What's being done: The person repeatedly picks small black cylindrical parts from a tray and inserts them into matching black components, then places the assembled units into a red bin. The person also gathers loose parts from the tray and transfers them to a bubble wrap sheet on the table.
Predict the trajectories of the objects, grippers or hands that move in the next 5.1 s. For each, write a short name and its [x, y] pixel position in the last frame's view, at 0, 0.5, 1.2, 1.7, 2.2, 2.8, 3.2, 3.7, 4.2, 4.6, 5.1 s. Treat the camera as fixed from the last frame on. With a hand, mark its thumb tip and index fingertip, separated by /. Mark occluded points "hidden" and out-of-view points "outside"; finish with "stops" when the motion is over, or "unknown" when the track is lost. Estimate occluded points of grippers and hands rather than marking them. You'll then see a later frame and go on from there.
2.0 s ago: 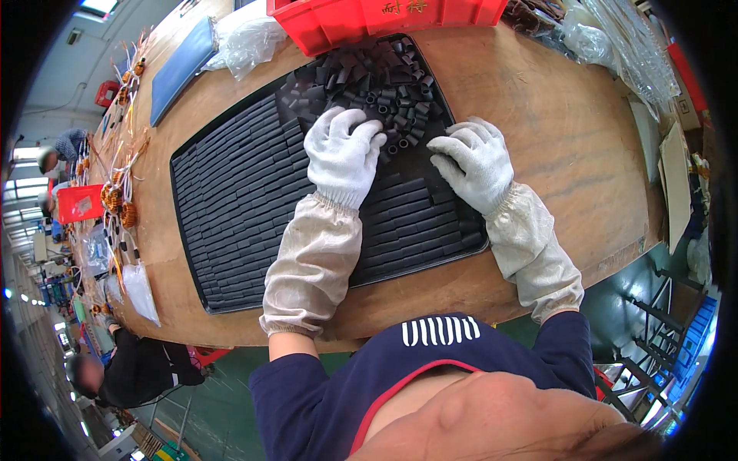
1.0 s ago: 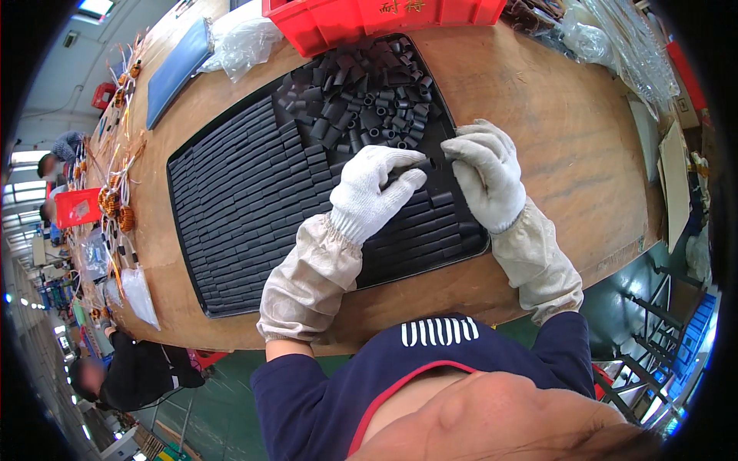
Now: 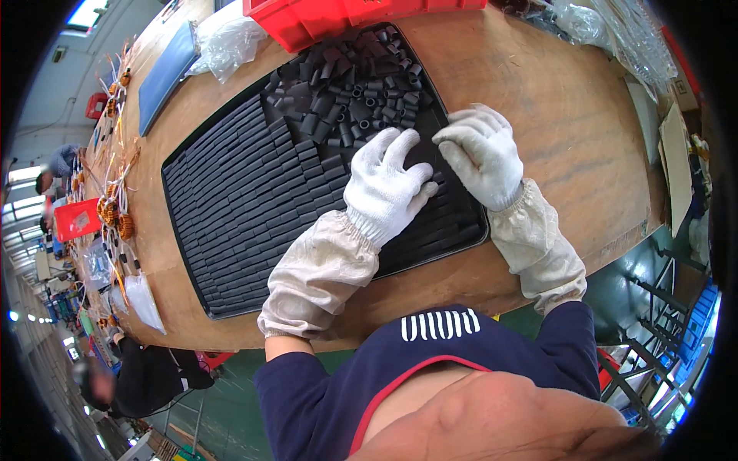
small black tube: hidden hidden hidden hidden [359, 140] [372, 149] [382, 141] [416, 163] [420, 161] [429, 158] hidden
left hand: [425, 188]/[429, 170] [328, 124]/[310, 109] [326, 130]/[308, 119] [307, 110]/[313, 112] [340, 126]/[360, 107] [366, 134]/[376, 115] [379, 147]/[387, 120] [414, 169]/[423, 147] [420, 173]/[418, 157] [426, 177]/[422, 160] [419, 178]/[420, 157]
right hand: [444, 145]/[445, 137] [433, 156]/[436, 149] [433, 154]/[436, 150] [434, 156]/[424, 133] [430, 164]/[414, 136] [434, 152]/[426, 135] [435, 154]/[426, 140] [437, 163]/[429, 156] [447, 153]/[447, 139] [443, 159]/[439, 148] [433, 175]/[423, 160]

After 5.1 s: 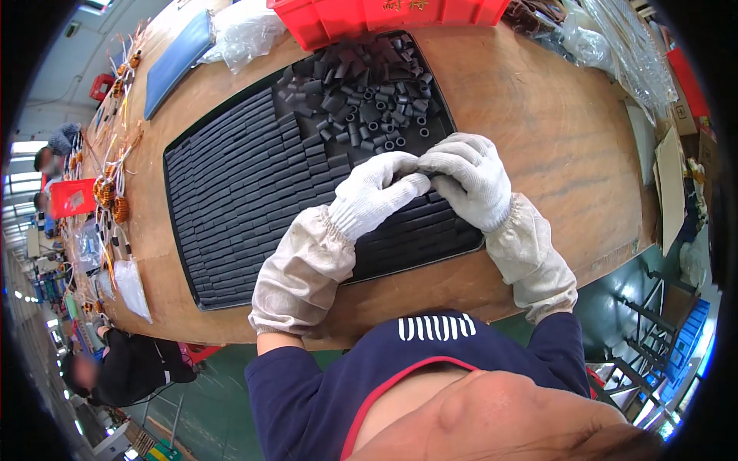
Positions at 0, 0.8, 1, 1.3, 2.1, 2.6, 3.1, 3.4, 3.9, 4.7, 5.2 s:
small black tube: hidden hidden [371, 136] [400, 143] [429, 175] [440, 167] [434, 167] [428, 171] [400, 139] hidden hidden
left hand: [422, 181]/[423, 162] [370, 142]/[359, 102] [376, 142]/[375, 114] [381, 136]/[401, 134] [423, 183]/[429, 171] [426, 182]/[430, 170] [424, 177]/[429, 167] [426, 179]/[431, 169] [394, 153]/[403, 137] [280, 113]/[279, 99] [306, 121]/[282, 94]
right hand: [436, 180]/[428, 164] [448, 160]/[435, 139] [438, 159]/[428, 139] [440, 152]/[444, 138] [439, 175]/[433, 163] [452, 171]/[442, 152] [440, 172]/[437, 159] [437, 174]/[432, 161] [448, 150]/[438, 137] [440, 150]/[433, 141] [439, 149]/[434, 141]

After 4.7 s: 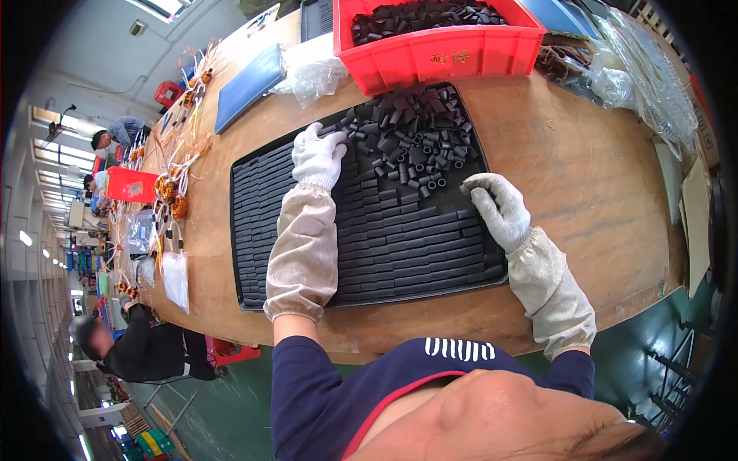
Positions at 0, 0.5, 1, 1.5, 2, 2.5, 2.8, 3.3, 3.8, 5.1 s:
left hand: [340, 149]/[340, 137] [362, 159]/[343, 133] [367, 154]/[355, 134] [367, 154]/[354, 134] [361, 155]/[350, 136] [387, 138]/[383, 116] [386, 119]/[379, 110] [389, 110]/[382, 104] [422, 165]/[422, 150] [448, 201]/[451, 191]
right hand: [474, 191]/[469, 183] [474, 191]/[469, 184] [468, 181]/[465, 172] [448, 188]/[439, 176] [444, 183]/[438, 171] [437, 184]/[437, 172] [443, 175]/[446, 165] [449, 170]/[450, 160] [454, 182]/[456, 155] [462, 189]/[464, 173]

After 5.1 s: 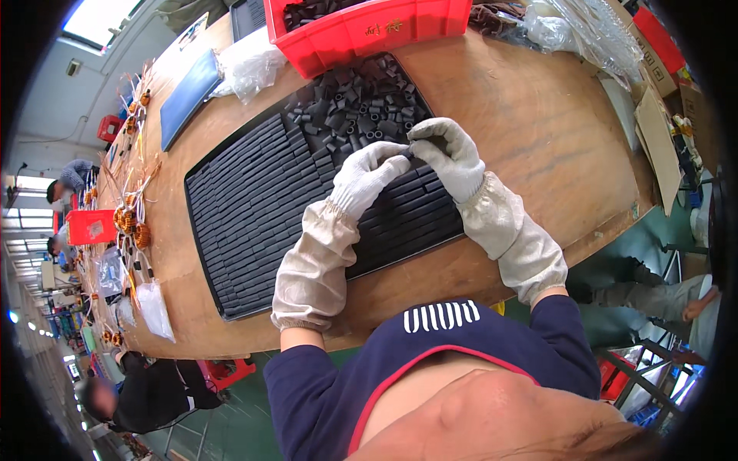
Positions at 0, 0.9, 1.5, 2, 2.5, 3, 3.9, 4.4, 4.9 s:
left hand: [405, 162]/[406, 153] [401, 157]/[406, 152] [454, 204]/[454, 189] [451, 199]/[453, 186] [390, 138]/[387, 121] [406, 151]/[399, 141] [407, 157]/[408, 150] [406, 156]/[404, 149] [355, 129]/[355, 123]
right hand: [416, 147]/[415, 131] [426, 148]/[414, 135] [465, 108]/[454, 96] [431, 130]/[426, 121] [418, 135]/[414, 123] [418, 146]/[411, 136] [424, 145]/[417, 133] [419, 152]/[412, 138] [422, 164]/[406, 160]

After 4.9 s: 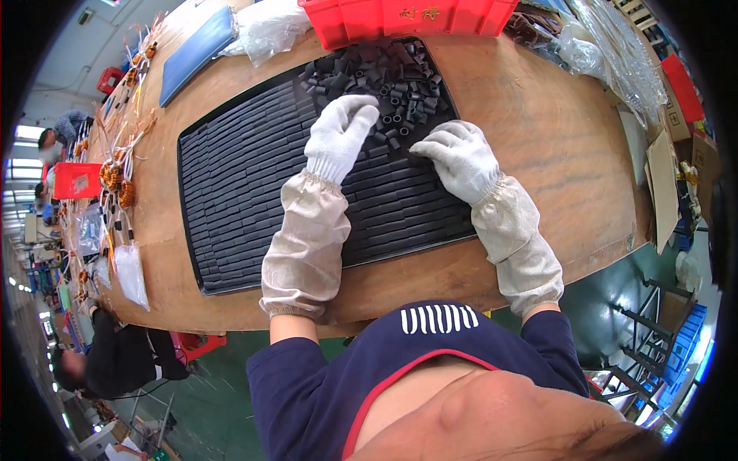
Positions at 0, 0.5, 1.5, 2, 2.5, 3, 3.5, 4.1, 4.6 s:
left hand: [373, 110]/[373, 103] [381, 126]/[376, 120] [386, 128]/[384, 118] [388, 130]/[386, 122] [402, 130]/[400, 122] [423, 156]/[428, 150] [407, 132]/[407, 128] [409, 144]/[408, 129] [420, 147]/[420, 138]
right hand: [435, 158]/[420, 151] [442, 150]/[426, 138] [439, 130]/[445, 108] [440, 131]/[445, 108] [450, 123]/[449, 115] [431, 148]/[428, 137] [449, 129]/[449, 110] [442, 136]/[433, 122] [434, 142]/[431, 130]

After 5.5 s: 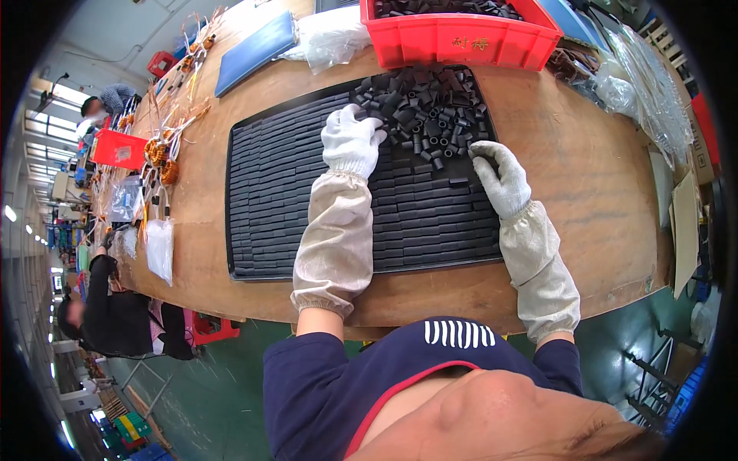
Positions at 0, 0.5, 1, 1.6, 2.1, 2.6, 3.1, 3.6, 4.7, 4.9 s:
left hand: [380, 136]/[376, 125] [373, 132]/[366, 121] [372, 136]/[378, 127] [389, 142]/[387, 128] [393, 144]/[387, 125] [392, 145]/[382, 126] [392, 145]/[386, 128] [389, 144]/[385, 129] [428, 167]/[427, 161] [420, 163]/[420, 159]
right hand: [476, 161]/[474, 147] [476, 161]/[472, 151] [474, 162]/[471, 152] [470, 160]/[465, 148] [408, 144]/[397, 124] [404, 141]/[395, 122] [418, 137]/[405, 120] [414, 141]/[405, 123] [499, 137]/[496, 126] [553, 108]/[554, 87]

